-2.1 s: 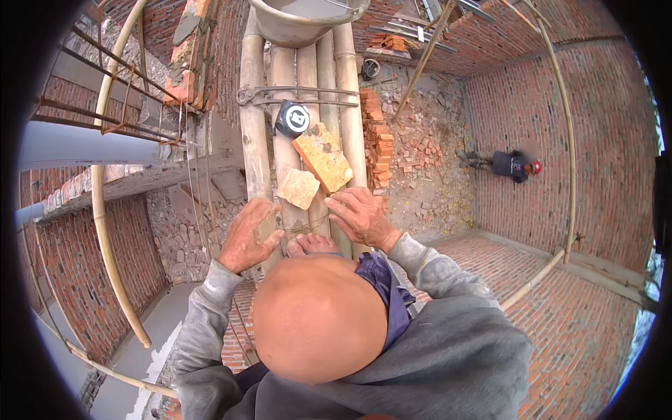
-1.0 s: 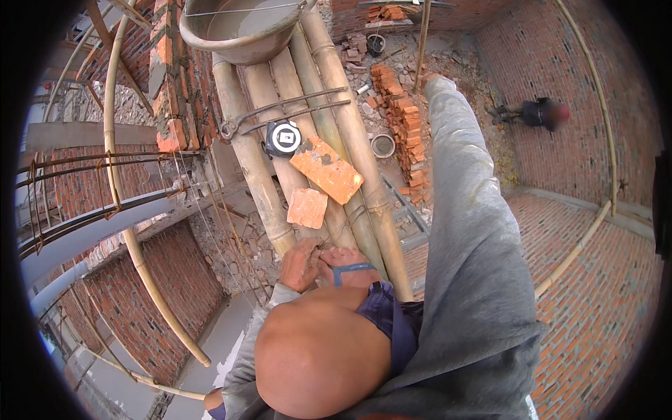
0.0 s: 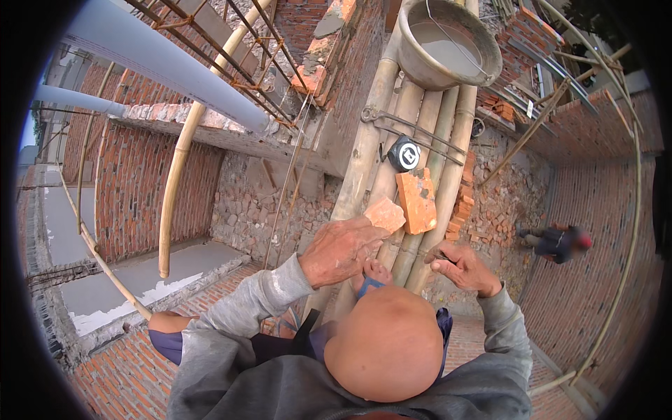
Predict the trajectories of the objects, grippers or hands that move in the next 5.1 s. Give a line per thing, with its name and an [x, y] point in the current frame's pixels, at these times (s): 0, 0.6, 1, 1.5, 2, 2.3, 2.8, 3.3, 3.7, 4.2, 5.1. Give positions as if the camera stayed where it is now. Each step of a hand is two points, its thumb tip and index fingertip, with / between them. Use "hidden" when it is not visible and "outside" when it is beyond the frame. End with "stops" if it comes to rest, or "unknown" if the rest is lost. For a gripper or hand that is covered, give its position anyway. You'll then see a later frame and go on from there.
crowbar with dark wrapped shaft: hidden hidden hidden hidden hidden hidden hidden [541, 202] [541, 202] [509, 223] [404, 341]
thin bent tie wire: [410, 252] [440, 207] [433, 181] [420, 106] [435, 117] stops
left hand: [374, 243]/[384, 232] [382, 218]/[393, 210] [401, 183]/[428, 171] [318, 185]/[323, 169] [349, 208]/[355, 199] [343, 197]/[348, 187] [353, 236]/[363, 224] [337, 228]/[344, 220] [330, 213]/[334, 207] [337, 211]/[341, 203] [466, 255]/[489, 229]
right hand: [432, 266]/[432, 260] [484, 165]/[473, 165] [445, 190]/[449, 182] [439, 118]/[442, 93] [512, 202]/[516, 201] [501, 205]/[506, 203] [507, 209]/[514, 207] [514, 220]/[514, 221] [502, 243]/[511, 241] [480, 245]/[480, 256] [513, 291]/[508, 284]

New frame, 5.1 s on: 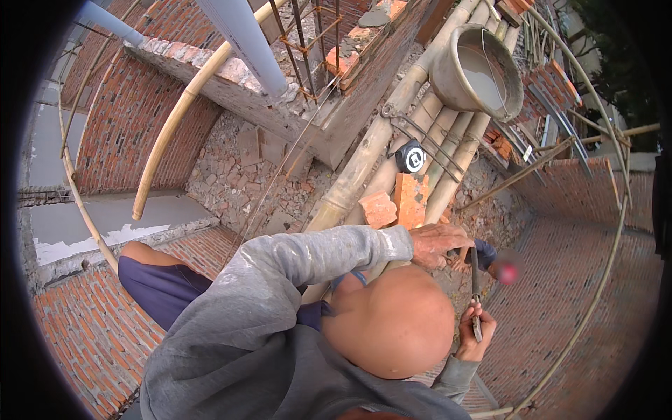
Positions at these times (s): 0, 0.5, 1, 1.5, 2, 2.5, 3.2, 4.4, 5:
crowbar with dark wrapped shaft: [476, 281] [481, 222] [496, 266] [438, 272] [411, 154] [400, 140] [405, 139] [419, 108] [436, 120]
left hand: [446, 264]/[473, 245] [494, 241]/[490, 238] [465, 256]/[467, 248] unknown
right hand: [477, 309]/[474, 302] [487, 294]/[503, 270] [443, 324]/[445, 330] [466, 291]/[481, 288] [434, 170]/[450, 162] [422, 154]/[441, 144] [427, 152]/[450, 146] [438, 141]/[461, 142] [442, 140]/[458, 140]

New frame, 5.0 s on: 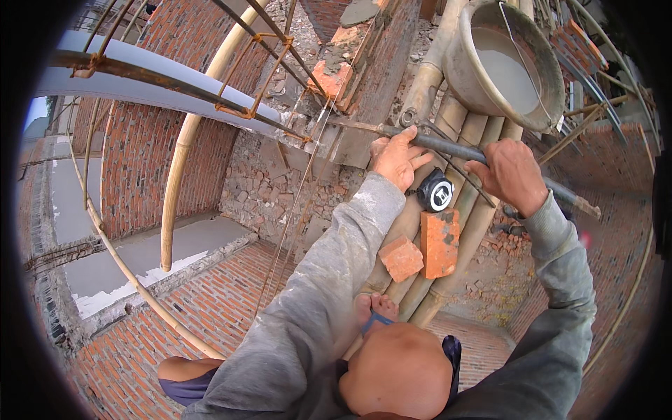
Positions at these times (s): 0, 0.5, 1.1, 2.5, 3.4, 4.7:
crowbar with dark wrapped shaft: [462, 152] [465, 148] [476, 165] [465, 121] [466, 183] [480, 170]
left hand: [410, 129]/[409, 130] [407, 125]/[407, 127] [376, 131]/[374, 134] [351, 126]/[354, 123] [363, 134]/[361, 133] [321, 43]/[302, 38]
right hand: [472, 168]/[492, 164] [472, 157]/[488, 148] [583, 186]/[564, 198] [600, 109]/[559, 133] [565, 215]/[553, 227] [577, 190]/[565, 207]

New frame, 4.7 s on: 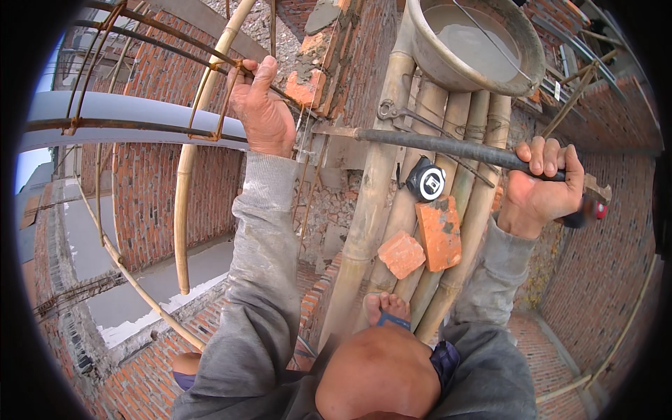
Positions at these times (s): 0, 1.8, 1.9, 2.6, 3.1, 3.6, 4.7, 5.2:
crowbar with dark wrapped shaft: [462, 149] hidden [583, 403] [502, 253] [529, 233] [529, 232] hidden hidden
left hand: [273, 57]/[256, 56] [315, 214]/[312, 203] [327, 223]/[322, 210] [357, 260]/[346, 229] [342, 244]/[337, 230] [330, 252]/[328, 243] [316, 215]/[302, 205] [312, 212]/[310, 208]

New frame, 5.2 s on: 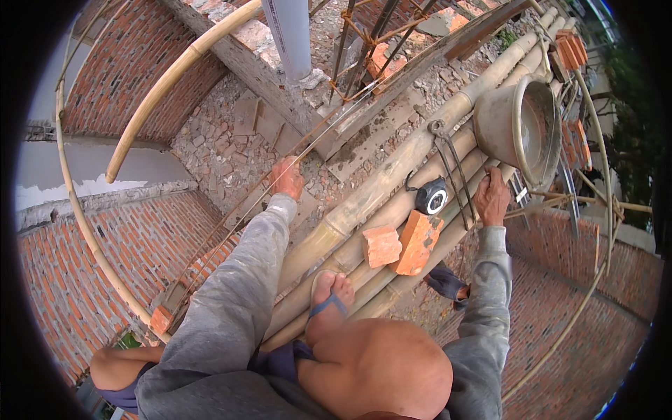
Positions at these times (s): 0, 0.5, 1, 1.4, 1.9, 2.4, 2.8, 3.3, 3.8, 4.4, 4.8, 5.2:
thin bent tie wire: [475, 173] [478, 177] [428, 232] [371, 222] [332, 191] [344, 173] [329, 178] [322, 184] [322, 182] hidden hidden hidden
left hand: [295, 166]/[294, 161] [295, 166]/[296, 161] [291, 166]/[293, 159] [294, 162]/[294, 157] [293, 163]/[293, 155] [292, 163]/[293, 155] [291, 161]/[292, 155] [292, 160]/[291, 153] [293, 161]/[292, 153] [283, 152]/[283, 145] stops
right hand: [488, 178]/[488, 169] [486, 157]/[485, 151] [438, 210]/[429, 201] [377, 196]/[372, 182] [346, 161]/[345, 151] [363, 143]/[361, 137] [341, 160]/[340, 153] [340, 161]/[340, 154] [339, 160]/[339, 155] [315, 140]/[314, 149] [323, 143]/[325, 148] [320, 139]/[320, 153]

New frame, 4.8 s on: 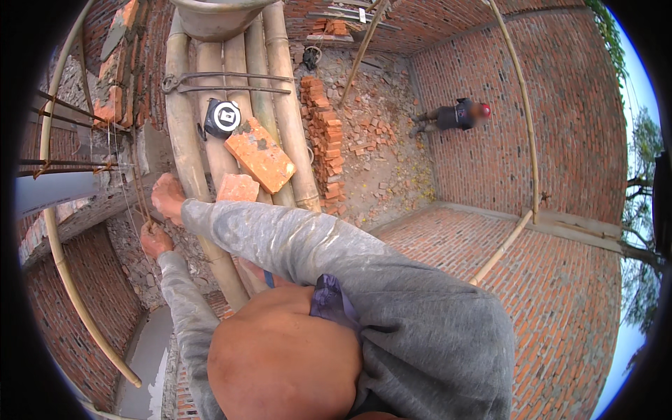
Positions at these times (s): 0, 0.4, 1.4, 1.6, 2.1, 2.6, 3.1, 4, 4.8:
thin bent tie wire: hidden hidden [172, 207] [163, 182] [156, 141] [162, 131] [160, 130] [146, 130] [141, 131]
left hand: [154, 225]/[149, 222] [153, 225]/[149, 222] [159, 226]/[154, 224] [162, 225]/[157, 221] [167, 226]/[158, 224] [172, 231]/[158, 223] [168, 231]/[158, 224] [161, 229]/[155, 224] [163, 227]/[159, 226]
right hand: [154, 189]/[158, 190] [149, 191]/[159, 198] [156, 182]/[156, 185] [152, 166]/[149, 167] [151, 131]/[154, 126] [156, 120]/[156, 115] [161, 115]/[157, 113] [147, 127]/[143, 127] [143, 128]/[142, 130]

